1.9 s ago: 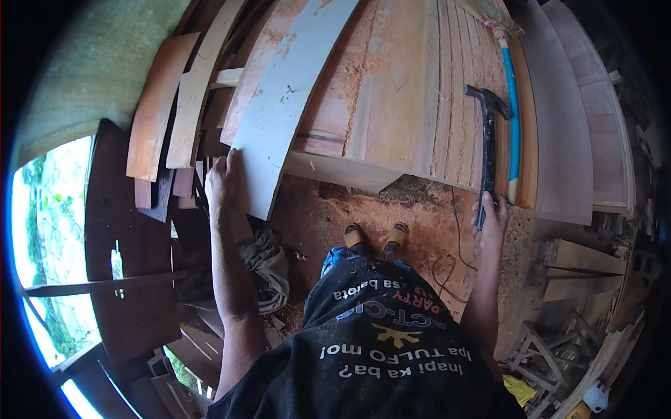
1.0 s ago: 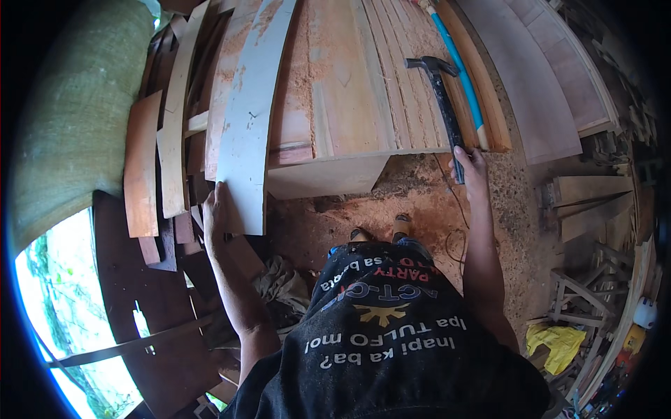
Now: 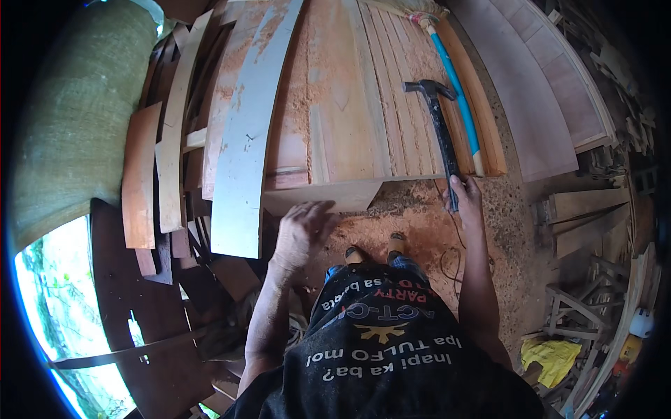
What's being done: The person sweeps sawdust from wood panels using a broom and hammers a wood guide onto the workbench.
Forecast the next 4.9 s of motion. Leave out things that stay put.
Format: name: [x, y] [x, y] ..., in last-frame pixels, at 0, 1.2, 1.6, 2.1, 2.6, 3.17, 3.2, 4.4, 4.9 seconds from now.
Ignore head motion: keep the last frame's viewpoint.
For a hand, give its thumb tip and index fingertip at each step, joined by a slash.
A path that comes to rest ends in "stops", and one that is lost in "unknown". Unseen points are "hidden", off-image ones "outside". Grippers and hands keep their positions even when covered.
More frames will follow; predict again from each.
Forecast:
black claw hammer: [441, 132] [432, 127] [440, 125] [429, 127] stops
left hand: [330, 216]/[325, 202] [322, 289]/[321, 287] [335, 289]/[336, 286] [377, 136]/[358, 112] [382, 136]/[369, 110] [347, 119]/[331, 98] [344, 120]/[327, 100] [289, 105]/[270, 110] [346, 44]/[321, 44]
right hand: [453, 174]/[453, 179] [449, 166]/[450, 176] [454, 164]/[448, 175] [458, 241]/[455, 248] [457, 263]/[455, 268] [469, 266]/[466, 271] [471, 268]/[468, 273] [524, 159]/[523, 166] [500, 106]/[501, 112]

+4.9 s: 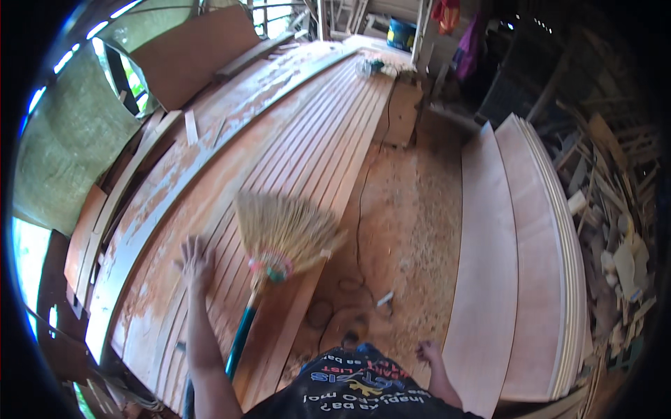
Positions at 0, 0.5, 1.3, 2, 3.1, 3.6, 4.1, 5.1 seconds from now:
long white guide plank: [183, 173] [183, 173] [183, 173] [183, 173] [261, 126] [249, 125] [243, 126] [235, 114]
left hand: [210, 249]/[194, 237] [187, 235]/[176, 237] [300, 121]/[288, 118] [311, 111]/[298, 110] unknown
right hand: [418, 338]/[416, 343] [433, 288]/[431, 293] [384, 94]/[377, 100] [363, 41]/[359, 43] [339, 56]/[347, 59] [328, 53]/[336, 53] [324, 50]/[324, 50] [329, 100]/[324, 95]

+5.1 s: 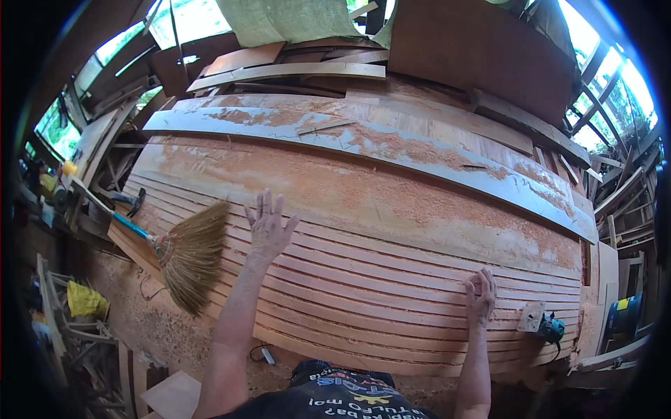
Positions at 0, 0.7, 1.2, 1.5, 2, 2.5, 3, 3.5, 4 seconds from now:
straw broom with teal handle: [147, 237] [147, 237] [147, 237] [147, 237] [147, 237] [149, 230] [226, 215] [481, 367] [584, 312]
left hand: [299, 218]/[284, 194] [329, 196]/[302, 175] [450, 198]/[428, 175] [474, 237]/[477, 230] [197, 233]/[196, 218] [170, 217]/[169, 220] [207, 234]/[202, 199] [302, 234]/[331, 205] [336, 275]/[328, 246]
right hand: [469, 281]/[481, 270] [476, 283]/[485, 274] [468, 279]/[477, 272] [466, 277]/[474, 270] [478, 278]/[481, 273] [398, 291]/[402, 283] [308, 252]/[326, 191] [454, 337]/[449, 320] [582, 350]/[588, 340]

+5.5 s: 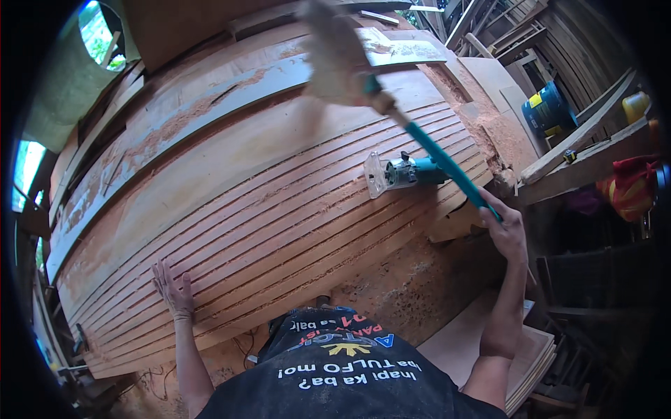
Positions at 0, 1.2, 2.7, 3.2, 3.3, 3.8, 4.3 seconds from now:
straw broom with teal handle: [419, 136] [123, 285] [82, 304] [67, 330] [66, 329] [67, 284] [121, 302]
left hand: [185, 271]/[164, 258] [165, 362]/[150, 357] [257, 402]/[262, 400] [182, 417]/[182, 415] [155, 411]/[153, 408] [82, 341]/[74, 333] [87, 335]/[81, 329]
right hand: [485, 205]/[484, 185] [181, 278]/[167, 258] [126, 275]/[118, 261] [98, 294]/[93, 280] [97, 293]/[91, 280] [97, 306]/[98, 286] [136, 333]/[141, 320]

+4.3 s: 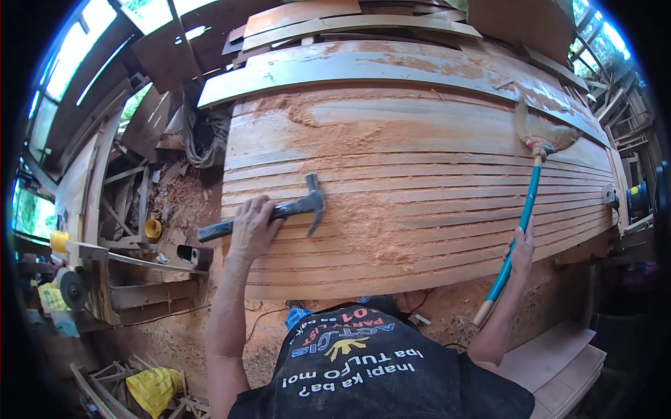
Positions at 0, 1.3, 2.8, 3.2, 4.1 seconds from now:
black claw hammer: [270, 215] hidden [183, 281] [173, 246] [235, 107]
straw broom with teal handle: [534, 186] [475, 230] [256, 214] [332, 218] [419, 253]
left hand: [281, 214]/[275, 197] [234, 354]/[231, 361] [192, 283]/[189, 283] [186, 246]/[183, 247] [250, 112]/[263, 97]
right hand: [520, 225]/[531, 213] [450, 275]/[471, 258] [250, 298]/[270, 275] [299, 272]/[323, 254] [326, 286]/[340, 276]

